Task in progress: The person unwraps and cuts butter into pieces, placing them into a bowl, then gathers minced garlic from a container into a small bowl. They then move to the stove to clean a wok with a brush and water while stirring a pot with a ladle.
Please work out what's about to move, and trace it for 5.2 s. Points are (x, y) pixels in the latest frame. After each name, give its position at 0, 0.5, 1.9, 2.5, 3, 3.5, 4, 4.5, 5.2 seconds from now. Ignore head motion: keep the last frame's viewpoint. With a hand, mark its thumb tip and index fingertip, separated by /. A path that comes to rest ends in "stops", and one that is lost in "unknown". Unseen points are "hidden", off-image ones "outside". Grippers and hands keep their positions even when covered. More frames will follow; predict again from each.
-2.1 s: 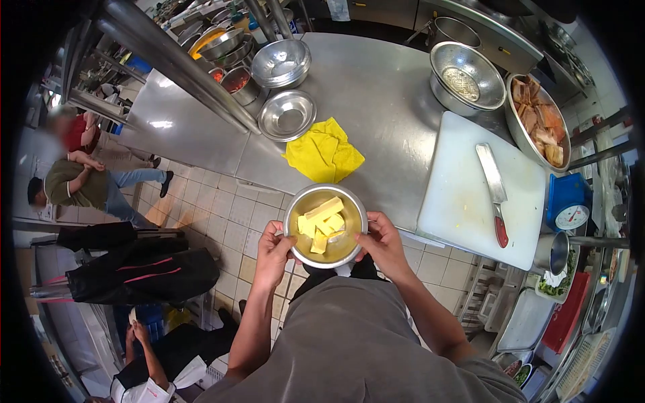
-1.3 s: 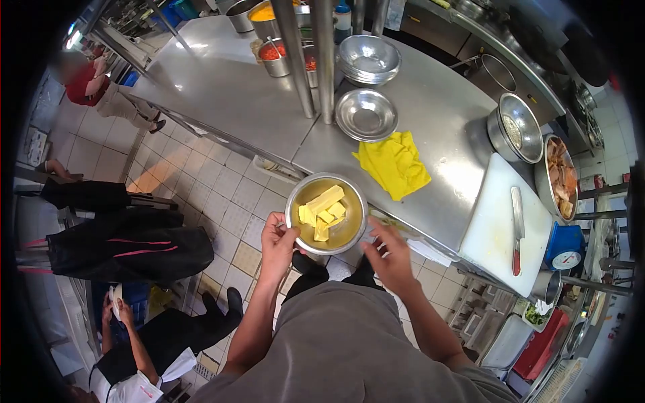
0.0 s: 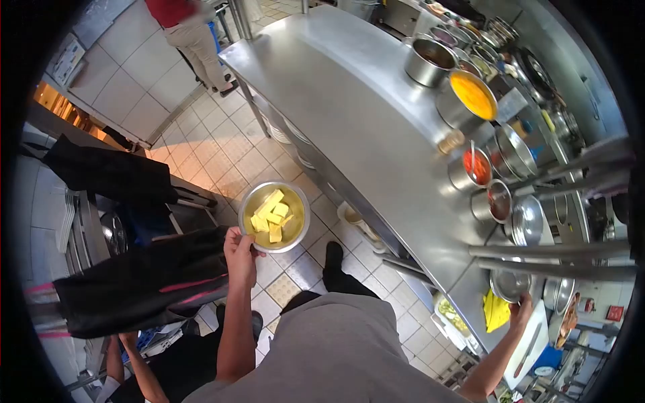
steel bowl of butter pieces: (274, 217) (214, 128) (206, 28) outside outside outside outside outside hidden
small shallow steel bowl: (510, 282) (509, 290) (223, 24) outside outside outside outside outside outside
left hand: (251, 233)/(247, 231) (195, 137)/(192, 137) (194, 26)/(194, 25) outside outside outside outside/(247, 3) outside outside
right hand: (524, 292)/(521, 293) (495, 310)/(498, 317) (224, 22)/(231, 22) outside outside outside outside outside outside

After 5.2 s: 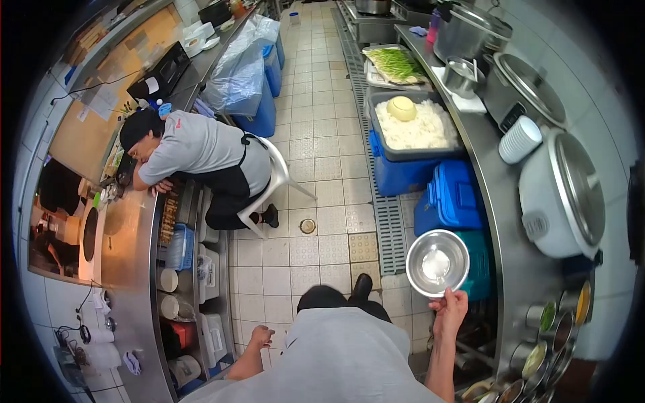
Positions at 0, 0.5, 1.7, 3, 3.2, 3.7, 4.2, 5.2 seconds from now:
small shallow steel bowl: (437, 263) (389, 112) (269, 35) (171, 78) (162, 80) (124, 98) (117, 110) (117, 111)
handful of minced garlic: hidden hidden hidden hidden hidden hidden (113, 153) (119, 111)
left hand: (275, 331)/(269, 328) (284, 226)/(278, 229) (210, 76)/(206, 77) (119, 146)/(118, 146) (118, 149)/(118, 150) (118, 147)/(116, 151) (116, 151)/(112, 154) (109, 124)/(108, 126)
right hand: (450, 289)/(453, 293) (404, 121)/(407, 125) (279, 28)/(282, 28) (175, 67)/(176, 66) (167, 69)/(168, 68) (127, 97)/(129, 96) (121, 109)/(121, 109) (120, 109)/(122, 110)

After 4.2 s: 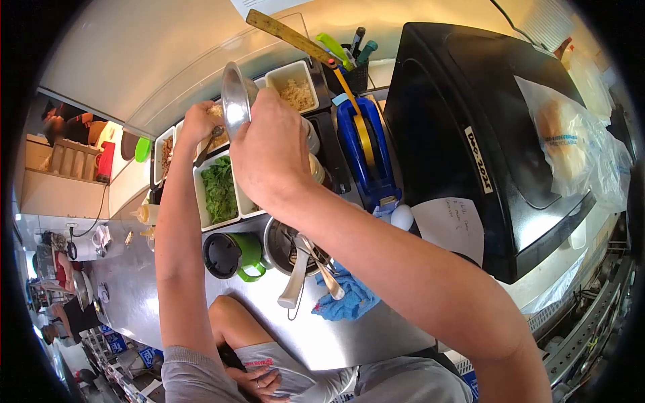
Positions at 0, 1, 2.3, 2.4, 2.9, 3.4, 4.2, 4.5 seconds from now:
small shallow steel bowl: (237, 101) (244, 96) (262, 97) (263, 96) (256, 102) outside outside outside
handful of minced garlic: (215, 113) (251, 99) (271, 100) (272, 99) (264, 105) outside outside outside
left hand: (221, 118)/(214, 107) (203, 85)/(204, 79) (227, 109)/(222, 109) (222, 109)/(217, 109) (218, 77)/(217, 68) outside/(491, 390) outside outside
right hand: (250, 125)/(259, 119) (260, 106)/(273, 101) (284, 109)/(293, 111) (284, 107)/(294, 109) (280, 113)/(291, 109) outside/(509, 395) outside outside

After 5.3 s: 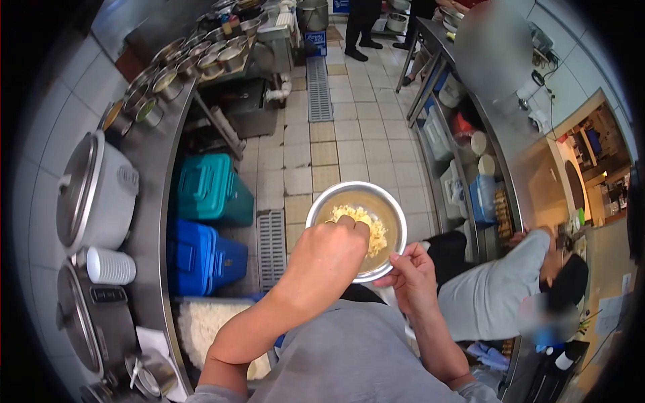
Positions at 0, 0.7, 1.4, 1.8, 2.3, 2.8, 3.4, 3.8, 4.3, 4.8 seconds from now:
small shallow steel bowl: (356, 231) (371, 49) (396, 11) (409, 6) (411, 6) (462, 50) (458, 43) (458, 43) hidden hidden
handful of minced garlic: (361, 227) (367, 53) (394, 16) (406, 10) (414, 12) (462, 55) (459, 48) (459, 48) hidden hidden
left hand: (348, 249)/(349, 239) (375, 43)/(378, 38) (397, 6)/(399, 4) (414, 1)/outside outside (335, 37)/(333, 37) (321, 81)/(321, 82) (301, 57)/(301, 58) (309, 52)/(310, 53) (303, 14)/(303, 15)
right hand: (396, 252)/(400, 252) (395, 59)/(399, 62) (411, 19)/(414, 21) (422, 12)/(424, 13) (422, 13)/(424, 14) (466, 58)/(466, 60) (407, 89)/(410, 94) (394, 35)/(395, 40) (385, 36)/(388, 38) (360, 8)/(362, 10)

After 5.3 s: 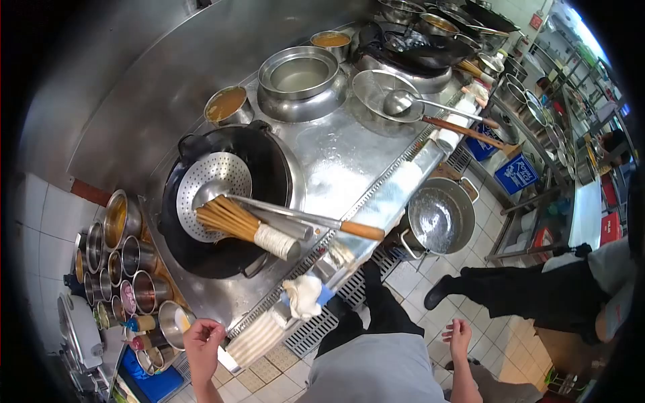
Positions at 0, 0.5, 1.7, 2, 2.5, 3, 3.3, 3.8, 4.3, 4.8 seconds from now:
left hand: (219, 329)/(219, 328) (310, 86)/(308, 91) (319, 72)/(318, 74) (329, 69)/(332, 68) (297, 81)/(292, 87) (200, 291)/(200, 290) (251, 355)/(231, 344) (347, 327)/(341, 317) (354, 339)/(351, 331) (325, 327)/(312, 311)
right hand: (456, 320)/(452, 322) (451, 179)/(448, 180) (376, 75)/(373, 76) (335, 83)/(333, 85) (323, 91)/(323, 92) (284, 250)/(280, 224) (346, 315)/(347, 308) (348, 330)/(348, 323) (354, 326)/(352, 307) (354, 242)/(355, 233)

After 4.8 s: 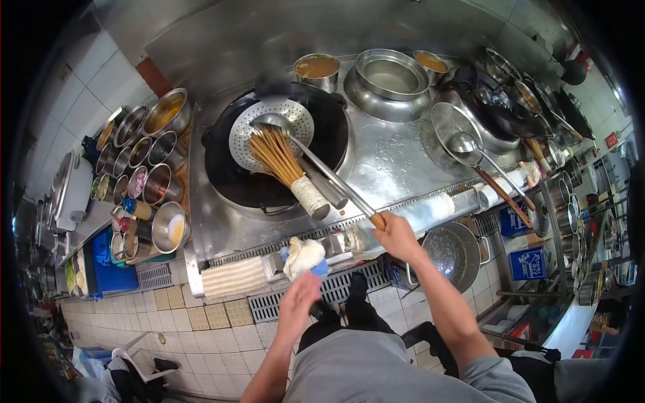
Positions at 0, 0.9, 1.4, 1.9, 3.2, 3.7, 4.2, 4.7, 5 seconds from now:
long steel ladle with wooden grip: (324, 169) (465, 151) (446, 161) (422, 148) (354, 159) (355, 152) (441, 170) (455, 161) (447, 111)
bamboo wok brush: (288, 171) (379, 180) (377, 200) (378, 189) stops
perforated steel skimmer: (271, 134) (271, 134) (271, 134) (272, 138) (264, 161) (270, 126) (391, 135) (371, 117) (399, 147)
metal ring stand: hidden hidden hidden hidden (316, 144) (316, 111) (420, 138) (428, 146) hidden
left hand: (313, 290)/(308, 273) (395, 235)/(396, 243) (390, 228)/(396, 249) (306, 171)/(324, 174) (274, 212)/(276, 213) (297, 193)/(300, 191) (408, 184)/(405, 183) (416, 180)/(409, 176) (426, 193)/(429, 200)
right hand: (376, 231)/(381, 225) (448, 249)/(451, 238) (448, 256)/(449, 241) (437, 261)/(436, 244) (381, 234)/(380, 210) (385, 235)/(385, 209) (437, 235)/(439, 218) (451, 234)/(458, 215) (453, 167)/(453, 152)

